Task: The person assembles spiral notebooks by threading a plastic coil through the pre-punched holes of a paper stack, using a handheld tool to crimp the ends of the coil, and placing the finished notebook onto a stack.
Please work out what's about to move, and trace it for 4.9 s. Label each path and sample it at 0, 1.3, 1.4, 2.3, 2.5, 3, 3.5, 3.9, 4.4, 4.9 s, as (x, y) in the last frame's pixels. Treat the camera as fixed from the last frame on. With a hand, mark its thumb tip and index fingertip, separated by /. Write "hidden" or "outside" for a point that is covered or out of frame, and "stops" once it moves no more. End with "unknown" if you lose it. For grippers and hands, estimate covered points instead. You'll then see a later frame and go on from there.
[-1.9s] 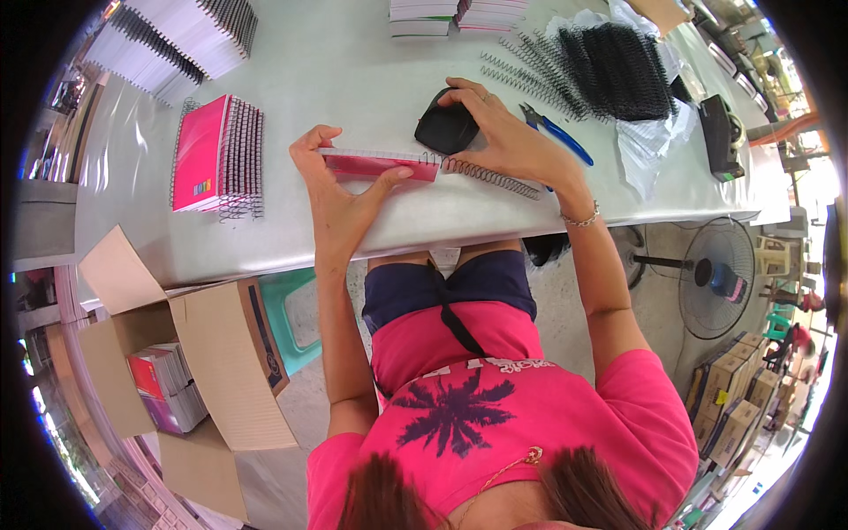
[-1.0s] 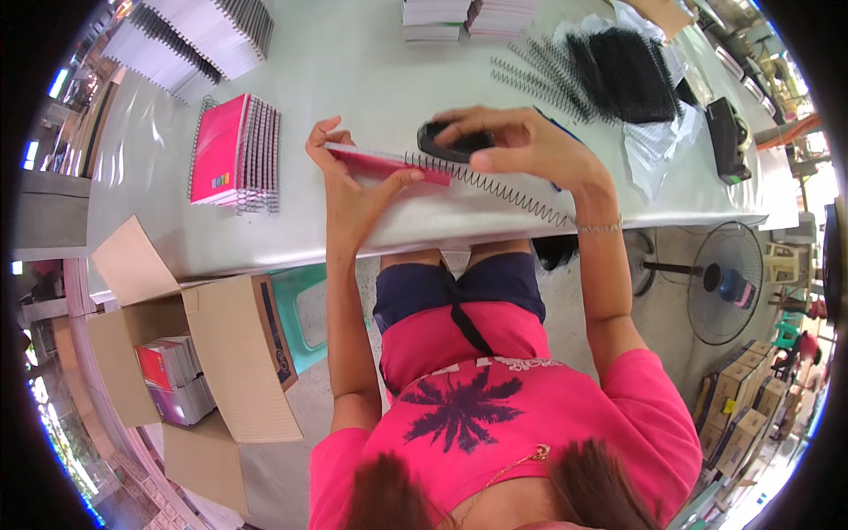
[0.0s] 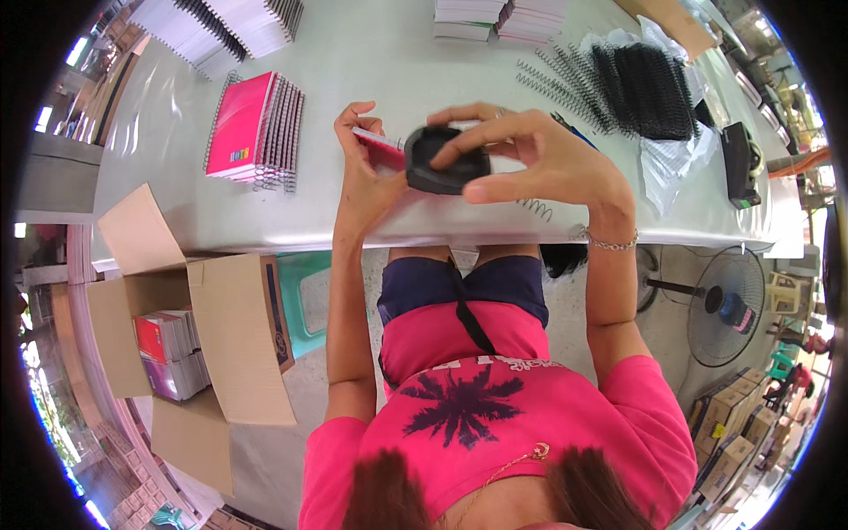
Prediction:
pink notebook: (391, 151) (441, 139) (440, 139) (448, 140) (448, 141) (240, 89) (198, 109) (195, 145) (204, 141) (236, 130)
black curved rubber pad: (447, 160) (476, 104) stops
blue-handled pliers: (572, 130) (574, 142) (572, 140) (429, 197) (434, 213) (538, 147) (544, 148) (545, 148) (543, 148) (552, 149)
black spiral coil: (510, 201) (451, 121) (450, 119) (456, 124) (454, 126) (196, 75) (190, 75) (199, 114) (228, 131) (258, 126)
left hand: (437, 166)/(365, 103) (402, 140)/(390, 124) (402, 139)/(396, 128) (394, 161)/(401, 131) (388, 167)/(398, 138) (197, 127)/(178, 116) (159, 122)/(142, 117) (148, 120)/(148, 101) (220, 85)/(226, 80) (263, 67)/(270, 72)
right hand: (461, 175)/(439, 143) (563, 168)/(587, 132) (550, 170)/(579, 126) (426, 227)/(428, 172) (430, 231)/(423, 182) (543, 164)/(546, 130) (550, 136)/(547, 117) (551, 143)/(549, 128) (553, 148)/(551, 131) (559, 139)/(556, 122)

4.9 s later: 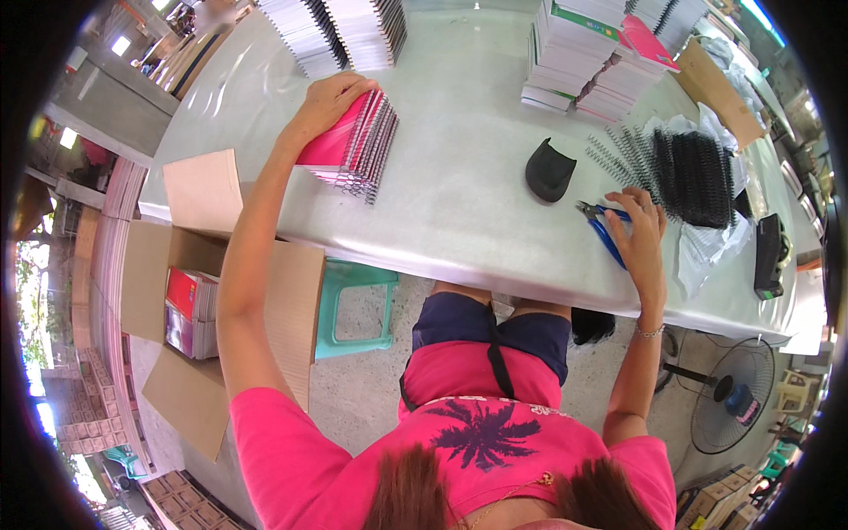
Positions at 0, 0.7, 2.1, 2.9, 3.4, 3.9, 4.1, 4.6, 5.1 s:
pink notebook: (648, 42) (648, 42) (494, 214) (510, 207) (485, 205) (486, 204) (495, 199) (486, 206) (495, 206)
left hand: (368, 84)/(371, 90) (366, 78)/(370, 87) (470, 219)/(491, 193) (554, 229)/(512, 198) (538, 219)/(503, 197) (536, 220)/(501, 195) (544, 214)/(509, 190) (535, 220)/(500, 195) (542, 217)/(512, 195)
right hand: (611, 215)/(612, 200) (661, 43)/(654, 53) (743, 182)/(750, 174) (765, 191)/(766, 181) (748, 184)/(751, 179) (737, 172)/(739, 169) (744, 173)/(745, 169) (743, 171)/(743, 168) (775, 169)/(780, 162)

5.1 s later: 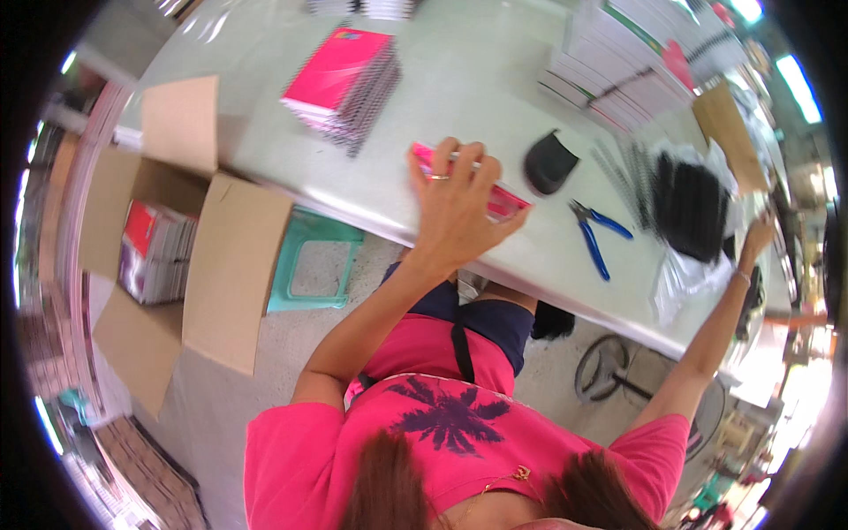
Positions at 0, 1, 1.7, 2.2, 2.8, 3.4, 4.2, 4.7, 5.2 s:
pink notebook: (476, 185) (458, 186) (458, 186) (462, 186) (454, 189) (463, 193) (461, 196) (462, 195) (467, 203)
black curved rubber pad: (550, 163) (550, 163) (550, 163) (550, 163) (550, 163) (571, 219) (520, 205) (509, 197) (509, 201)
black spiral coil: hidden (551, 214) (554, 211) (554, 209) (542, 225) (547, 251) (541, 255) (524, 252) (519, 248)
left hand: (523, 206)/(496, 177) (503, 208)/(481, 176) (497, 197)/(484, 167) (488, 195)/(465, 146) (484, 213)/(453, 156) (491, 221)/(456, 160) (486, 221)/(457, 159) (486, 223)/(446, 127) (485, 230)/(451, 126)
right hand: (760, 212)/(766, 207) (532, 217)/(529, 200) (529, 201)/(533, 192) (511, 200)/(523, 193) (493, 226)/(491, 206) (596, 254)/(563, 217) (526, 228)/(529, 210) (509, 239)/(518, 211) (517, 235)/(511, 205)

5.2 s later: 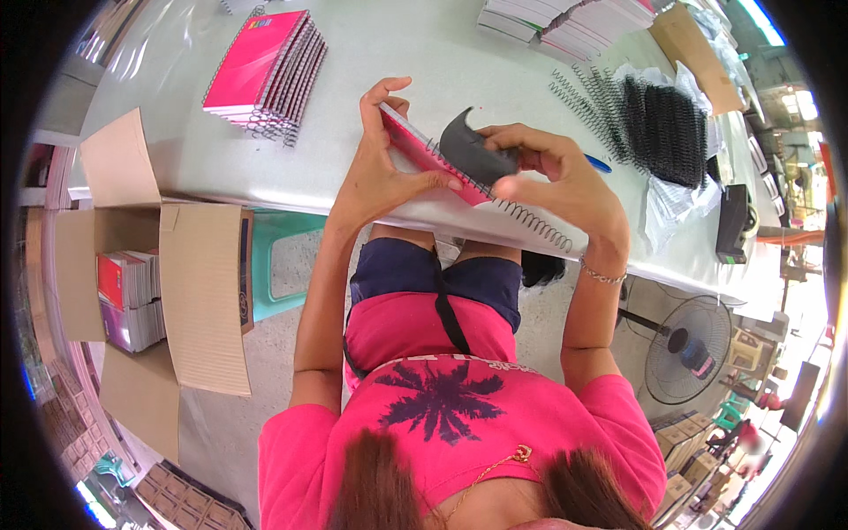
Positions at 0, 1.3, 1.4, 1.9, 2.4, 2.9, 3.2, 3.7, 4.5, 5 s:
pink notebook: (432, 160) (435, 154) (447, 142) (452, 136) (451, 130) (455, 126) (437, 118) (237, 55) (251, 53) (251, 53)
black curved rubber pad: (474, 151) (453, 99) (461, 76) stops
blue-handled pliers: (594, 164) (594, 164) (594, 164) (586, 168) (426, 171) (426, 192) (482, 181) (585, 151) stops
black spiral coil: (498, 200) (454, 155) (464, 128) (468, 122) (463, 110) (459, 101) (443, 78) (206, 44) (228, 43) (228, 43)
left hand: (457, 186)/(400, 80) (459, 174)/(410, 84) (457, 146)/(405, 88) (410, 126)/(407, 117) (401, 134)/(405, 115) (398, 141)/(405, 113) (392, 119)/(386, 93) (194, 72)/(188, 76) (181, 126)/(172, 126) (310, 83)/(311, 82)
right hand: (492, 188)/(481, 154) (453, 133)/(463, 101) (490, 110)/(505, 76) (558, 176)/(592, 154) (416, 193)/(439, 147) (412, 187)/(425, 164) (464, 173)/(461, 161) (586, 137)/(591, 125) outside outside

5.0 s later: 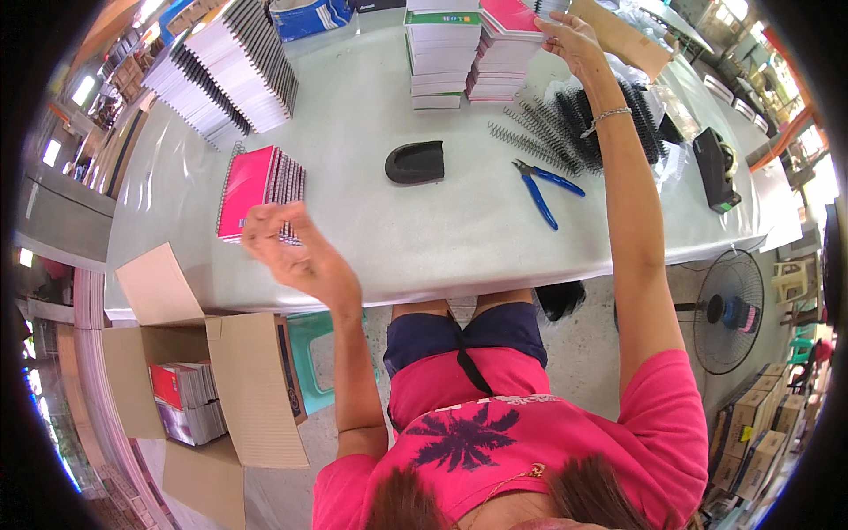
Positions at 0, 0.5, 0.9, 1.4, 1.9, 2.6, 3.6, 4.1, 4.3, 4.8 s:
pink notebook: (510, 15) (548, 94) (482, 205) (433, 217) (451, 211) (443, 221) stops
black spiral coil: hidden hidden hidden hidden hidden hidden (666, 120) (534, 189) (529, 211) (532, 213)
left hand: (298, 209)/(299, 208) (465, 148)/(467, 117) (458, 199)/(463, 196) (409, 224)/(421, 207) (459, 227)/(459, 203) (496, 220)/(462, 211) (489, 226)/(460, 210) stops
right hand: (531, 16)/(545, 14) (591, 104)/(591, 69) (610, 111)/(607, 89) (641, 117)/(644, 111) (666, 121)/(668, 115) (660, 123)/(660, 121) (669, 121)/(660, 106) (534, 198)/(519, 175) (523, 214)/(509, 198) (511, 220)/(507, 202)

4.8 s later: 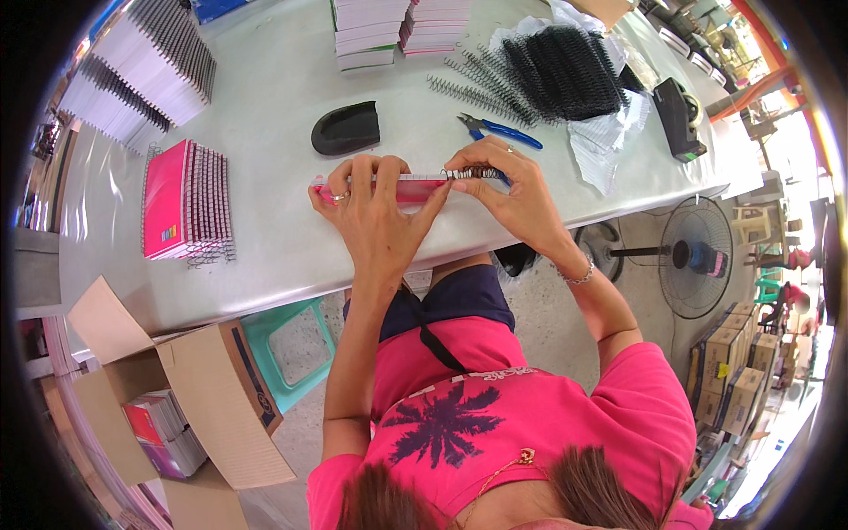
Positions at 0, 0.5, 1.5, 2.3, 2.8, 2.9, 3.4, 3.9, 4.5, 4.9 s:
pink notebook: (384, 191) (382, 188) (338, 210) (342, 202) (342, 204) (344, 204) (342, 207) (335, 204) (329, 214) (358, 183)
black curved rubber pad: (346, 129) (346, 129) (330, 139) (412, 162) (407, 184) (397, 161) (391, 156) (374, 182) (362, 189) (397, 136)
black spiral coil: (482, 174) (486, 169) (441, 199) (431, 205) (437, 214) (414, 200) (410, 208) (407, 209) (385, 217) (365, 163)
left hand: (436, 190)/(401, 173) (426, 184)/(399, 168) (367, 208)/(305, 183) (373, 204)/(308, 182) (367, 206)/(306, 174) (364, 206)/(299, 174) (367, 217)/(295, 172) (363, 210)/(297, 169) (367, 217)/(300, 170) (346, 187)/(307, 172)
right hand: (458, 183)/(452, 164) (453, 175)/(452, 164) (352, 174)/(338, 136) (427, 195)/(417, 164) (421, 210)/(404, 188) (411, 194)/(402, 175) (391, 190)/(392, 166) (390, 218)/(373, 185) (365, 217)/(351, 183) (438, 150)/(451, 105)

